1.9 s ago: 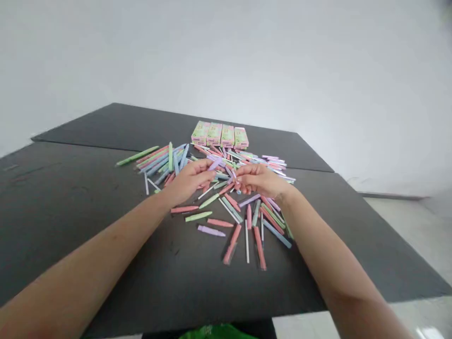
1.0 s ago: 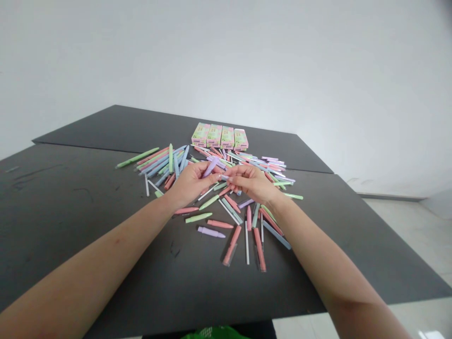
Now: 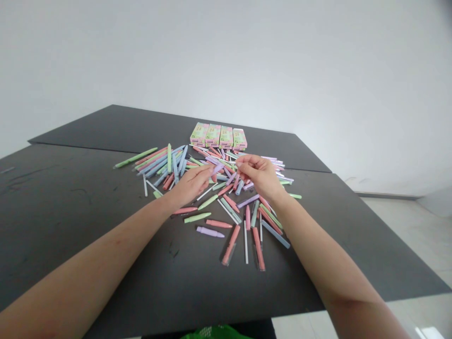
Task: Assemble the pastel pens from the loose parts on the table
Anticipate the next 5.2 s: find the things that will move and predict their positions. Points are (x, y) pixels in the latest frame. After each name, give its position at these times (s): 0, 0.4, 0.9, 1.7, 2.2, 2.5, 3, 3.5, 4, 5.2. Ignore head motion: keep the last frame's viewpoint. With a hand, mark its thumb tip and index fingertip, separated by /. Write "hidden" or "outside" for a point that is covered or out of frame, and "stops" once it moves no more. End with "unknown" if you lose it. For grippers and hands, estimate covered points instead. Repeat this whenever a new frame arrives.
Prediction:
purple pen barrel: (213, 172) (217, 176) (217, 177) (214, 175) (202, 168) (199, 169) (197, 167) (208, 172) (209, 173) (201, 168)
white ink refill: (205, 193) (205, 193) (205, 193) (205, 193) (202, 195) (199, 196) (217, 167) (233, 154) (226, 159) (212, 154)
green pen tip section: (197, 217) (197, 217) (197, 217) (197, 217) (197, 217) (197, 217) (197, 217) (197, 217) (197, 217) (186, 221)
left hand: (215, 169)/(217, 183) (220, 175)/(222, 182) (221, 177)/(224, 181) (217, 175)/(218, 181) (208, 164)/(210, 171) (206, 163)/(208, 171) (202, 161)/(205, 164) (212, 171)/(213, 174) (213, 171)/(214, 179) (206, 164)/(204, 173)
right hand: (236, 164)/(236, 165) (230, 173)/(229, 173) (228, 176)/(226, 175) (231, 170)/(229, 170) (208, 192)/(206, 194) (207, 193)/(206, 193) (221, 176)/(218, 169) (244, 147)/(246, 146) (223, 161)/(222, 167) (186, 210)/(185, 211)

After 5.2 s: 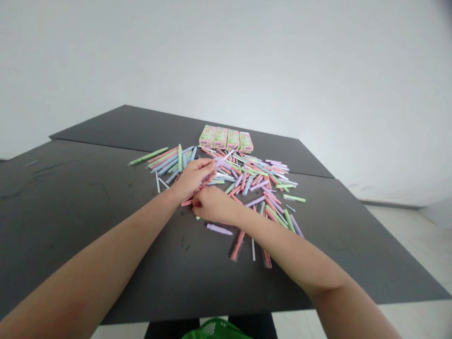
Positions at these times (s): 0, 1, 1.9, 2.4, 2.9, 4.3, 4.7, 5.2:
purple pen barrel: (214, 168) (226, 176) (225, 176) (226, 176) (225, 176) (227, 181) stops
white ink refill: (228, 155) (243, 168) stops
small metal spring: (194, 208) (254, 160) (253, 161) (251, 162) (249, 166) (252, 161) hidden hidden
green pen tip section: (198, 217) (210, 211) stops
left hand: (219, 164)/(217, 173) (228, 176)/(225, 185) (228, 175)/(225, 184) (228, 175)/(225, 184) (230, 176)/(228, 183) (233, 182)/(232, 186) stops
right hand: (198, 206)/(197, 208) (260, 159)/(258, 159) (258, 159)/(257, 159) (257, 162)/(256, 159) (252, 166)/(250, 164) (259, 159)/(253, 160) (272, 173)/(268, 173) (262, 204)/(256, 201)

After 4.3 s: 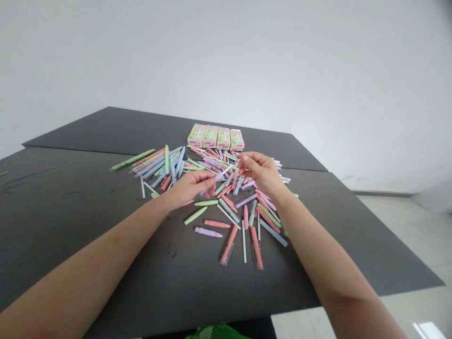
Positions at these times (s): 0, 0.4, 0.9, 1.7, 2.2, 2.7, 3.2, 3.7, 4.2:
purple pen tip section: hidden hidden hidden hidden hidden (250, 179) (250, 169) (248, 161) (258, 156)
right hand: (244, 158)/(239, 158) (262, 170)/(258, 171) (252, 203)/(246, 201) (269, 181)/(262, 182) (263, 180)/(253, 179) (254, 181)/(243, 180) (249, 167)/(247, 169) (253, 163)/(248, 159) (255, 160)/(254, 157)

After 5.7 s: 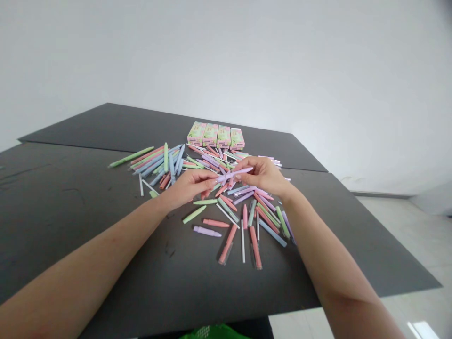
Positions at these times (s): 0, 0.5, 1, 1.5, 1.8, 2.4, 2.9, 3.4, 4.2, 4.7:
purple pen tip section: (240, 171) (237, 174) (233, 175) (234, 175) (233, 175) (234, 174) (234, 174) (242, 164) (252, 154) (253, 165)
right hand: (236, 178)/(234, 174) (232, 178)/(231, 176) (229, 172)/(234, 185) (236, 179)/(235, 176) (234, 170)/(238, 186) (236, 175)/(237, 179) (235, 176)/(234, 173) (240, 168)/(239, 164) (255, 151)/(252, 152) (251, 153)/(252, 160)

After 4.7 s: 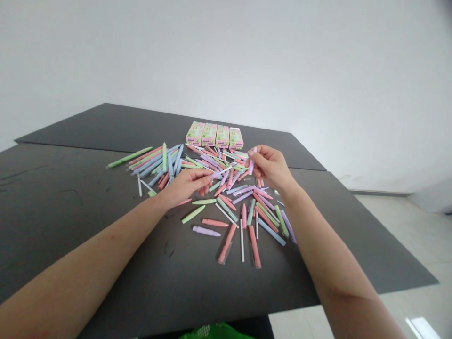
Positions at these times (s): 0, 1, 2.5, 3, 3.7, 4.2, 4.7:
white ink refill: (226, 169) (224, 168) (222, 164) (219, 162) (224, 167) (226, 170) (227, 172)
purple pen tip section: (251, 164) (243, 174) hidden hidden hidden hidden hidden
purple pen tip section: hidden hidden (225, 179) (234, 164) (250, 158) (258, 159) (253, 162)
right hand: (249, 152)/(250, 160) (240, 167)/(245, 170) (231, 176)/(221, 176) (235, 167)/(232, 164) (254, 162)/(252, 160) (258, 161)/(257, 158) (253, 165)/(251, 162)

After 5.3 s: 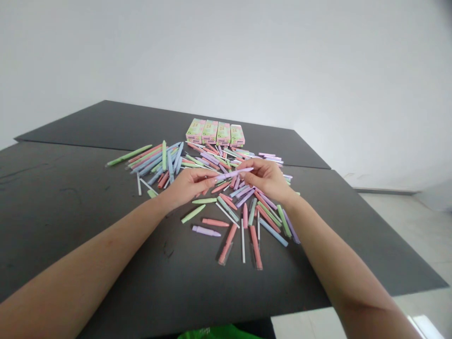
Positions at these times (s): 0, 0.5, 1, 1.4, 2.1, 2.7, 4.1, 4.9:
purple pen barrel: (213, 180) (215, 179) (213, 181) (212, 180) (213, 184) (210, 184) (197, 176) (206, 185)
white ink refill: hidden hidden hidden hidden hidden (226, 175) (212, 161) (223, 174)
purple pen tip section: (241, 171) (239, 173) (235, 177) (237, 175) (239, 172) (246, 163) (224, 166) (256, 154)
left hand: (218, 182)/(224, 180) (219, 182)/(225, 181) (221, 183)/(224, 180) (219, 182)/(223, 179) (221, 187)/(228, 178) (217, 185)/(225, 178) (206, 173)/(212, 163) (214, 184)/(222, 176)
right hand: (240, 176)/(237, 173) (237, 176)/(235, 174) (236, 172)/(239, 186) (240, 177)/(238, 169) (238, 175)/(237, 170) (250, 162)/(247, 162) (224, 170)/(228, 173) (255, 156)/(254, 153)

